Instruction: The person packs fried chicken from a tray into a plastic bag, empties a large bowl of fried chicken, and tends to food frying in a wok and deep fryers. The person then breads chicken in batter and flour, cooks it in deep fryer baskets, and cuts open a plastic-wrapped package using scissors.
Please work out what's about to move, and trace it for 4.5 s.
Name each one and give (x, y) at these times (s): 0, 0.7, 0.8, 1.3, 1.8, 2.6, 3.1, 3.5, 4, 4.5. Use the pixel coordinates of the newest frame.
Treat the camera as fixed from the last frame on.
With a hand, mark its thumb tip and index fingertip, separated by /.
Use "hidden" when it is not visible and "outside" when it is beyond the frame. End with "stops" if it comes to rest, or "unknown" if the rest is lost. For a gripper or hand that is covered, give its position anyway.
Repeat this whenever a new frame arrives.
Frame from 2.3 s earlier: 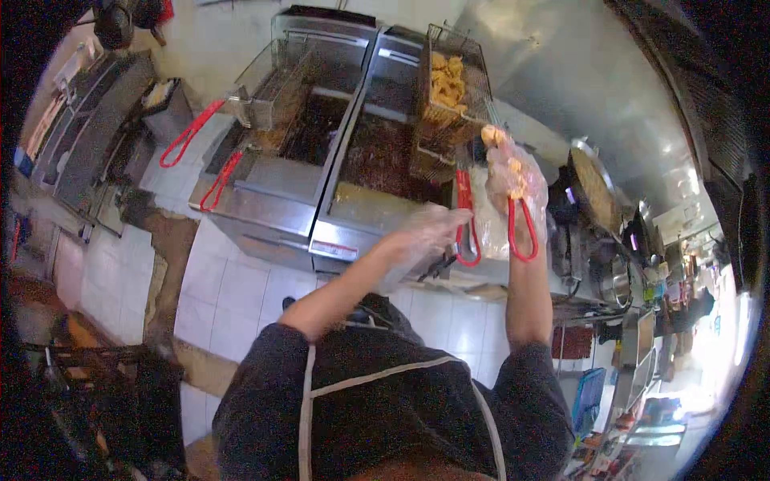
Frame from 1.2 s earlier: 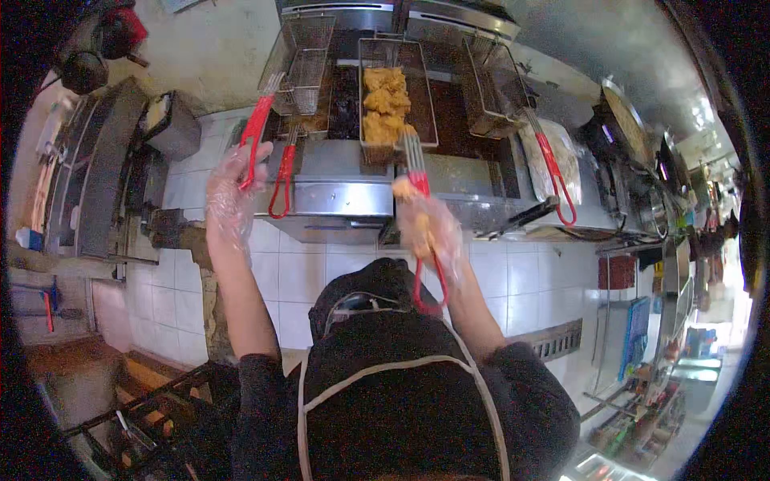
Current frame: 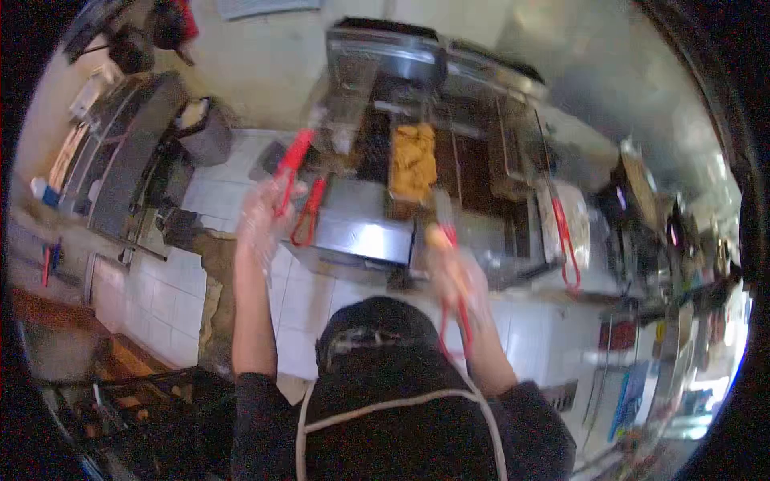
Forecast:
red-handled fryer basket with chicken: (415, 156) (418, 156) (419, 155) (429, 149) (414, 130) (390, 140) stops
empty red-handled fryer basket: (340, 111) (345, 113) (346, 111) (347, 110) (349, 100) (351, 97) (351, 94) (366, 63) (453, 103) (489, 131)
left hand: (280, 178)/(290, 178) (277, 179)/(288, 178) (280, 177)/(291, 176) (285, 178)/(294, 175) (285, 180)/(293, 176) (283, 181)/(291, 180) (309, 142)/(321, 149) (309, 103)/(312, 109) (453, 192)/(447, 200) (533, 189)/(531, 192)
right hand: (441, 237)/(429, 242) (450, 222)/(444, 232) (458, 230)/(450, 235) (462, 230)/(457, 233) (432, 190)/(426, 195) (380, 169)/(377, 173) (462, 264)/(455, 269) (462, 300)/(457, 306) (462, 324)/(458, 325) (491, 349)/(484, 349)

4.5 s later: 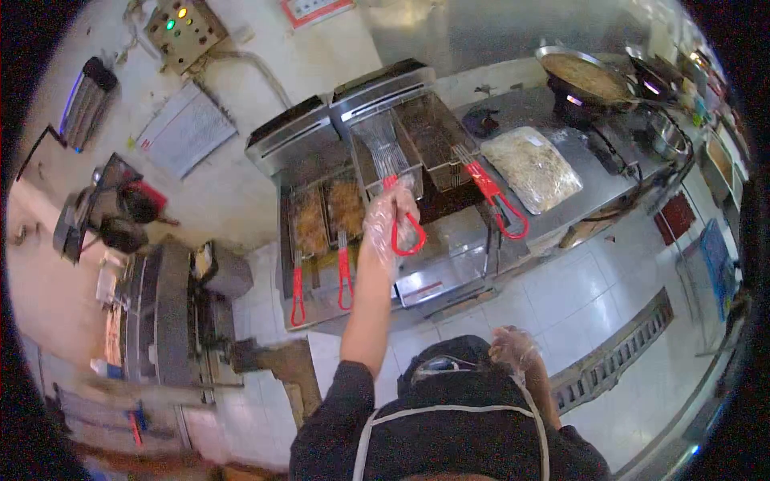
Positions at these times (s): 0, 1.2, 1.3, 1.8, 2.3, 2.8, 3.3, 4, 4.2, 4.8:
empty red-handled fryer basket: (385, 150) (412, 152) stops
black-handled scissors: hidden hidden hidden hidden hidden hidden (740, 255) (718, 235) (709, 228) (633, 180)
left hand: (402, 186)/(402, 190) (555, 193)/(539, 180) (554, 188)/(538, 175) (553, 169)/(540, 161) (693, 223)/(691, 216) (723, 229)/(720, 224) (712, 266)/(706, 265) (677, 320)/(673, 320) (673, 282)/(667, 280) (588, 188)/(576, 187)
right hand: (500, 332)/(496, 334) (599, 220)/(596, 227) (595, 207)/(593, 212) (602, 199)/(597, 188) (716, 230)/(708, 240) unknown

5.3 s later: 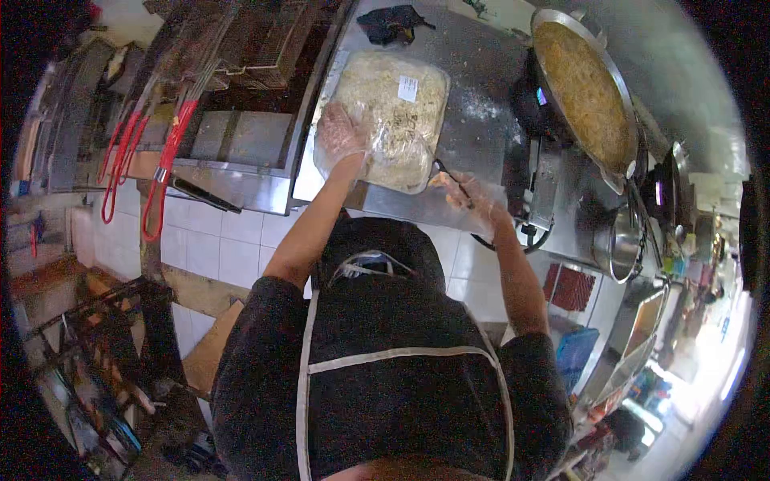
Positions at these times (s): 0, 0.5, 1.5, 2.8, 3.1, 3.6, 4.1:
plastic-wrapped food package: (387, 120) (383, 118) (377, 119) (383, 117) (376, 125) (368, 120) (372, 120)
black-handled scissors: (443, 171) (424, 145) (372, 87) hidden hidden (439, 154) (439, 154)
left hand: (357, 119)/(338, 106) (352, 118)/(334, 101) (356, 99)/(341, 96) (342, 83)/(347, 89) (318, 110)/(325, 108) (308, 213)/(312, 219) (334, 208)/(326, 202)
right hand: (451, 183)/(443, 185) (434, 154)/(423, 160) (375, 93)/(381, 88) (367, 81)/(368, 70) (324, 72)/(323, 71) (385, 21)/(391, 20) (404, 33)/(406, 34)

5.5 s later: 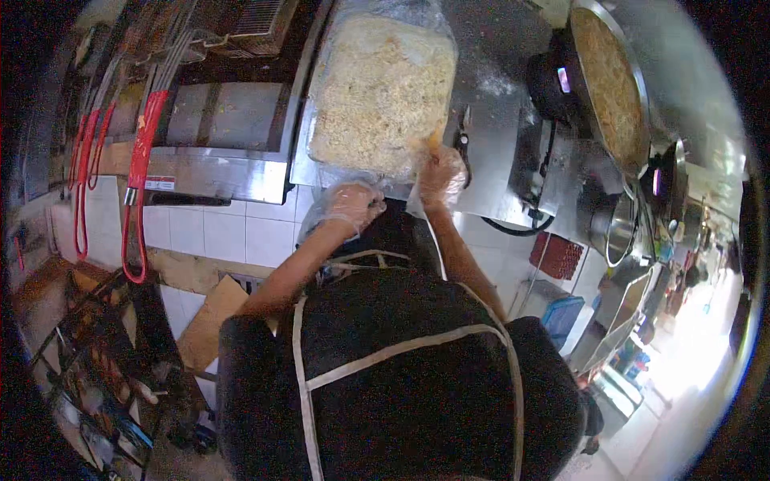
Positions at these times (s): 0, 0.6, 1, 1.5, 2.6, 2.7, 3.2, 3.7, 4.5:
plastic-wrapped food package: (383, 96) (391, 99) (391, 99) (403, 95) (405, 86) (408, 82) (393, 95) stops
left hand: (382, 204)/(377, 192) (412, 131)/(411, 126) (454, 211)/(455, 199) (375, 88)/(372, 93) (399, 94)/(389, 97) (402, 93)/(389, 94) (392, 102)/(374, 92) (413, 108)/(387, 88) (406, 73)/(377, 82)
right hand: (429, 150)/(439, 145) (474, 186)/(477, 159) (534, 155)/(491, 110) (432, 110)/(449, 110) (429, 101)/(431, 104) (433, 101)/(448, 102) (421, 105)/(439, 104) (431, 109)/(448, 99) (433, 73)/(419, 68)

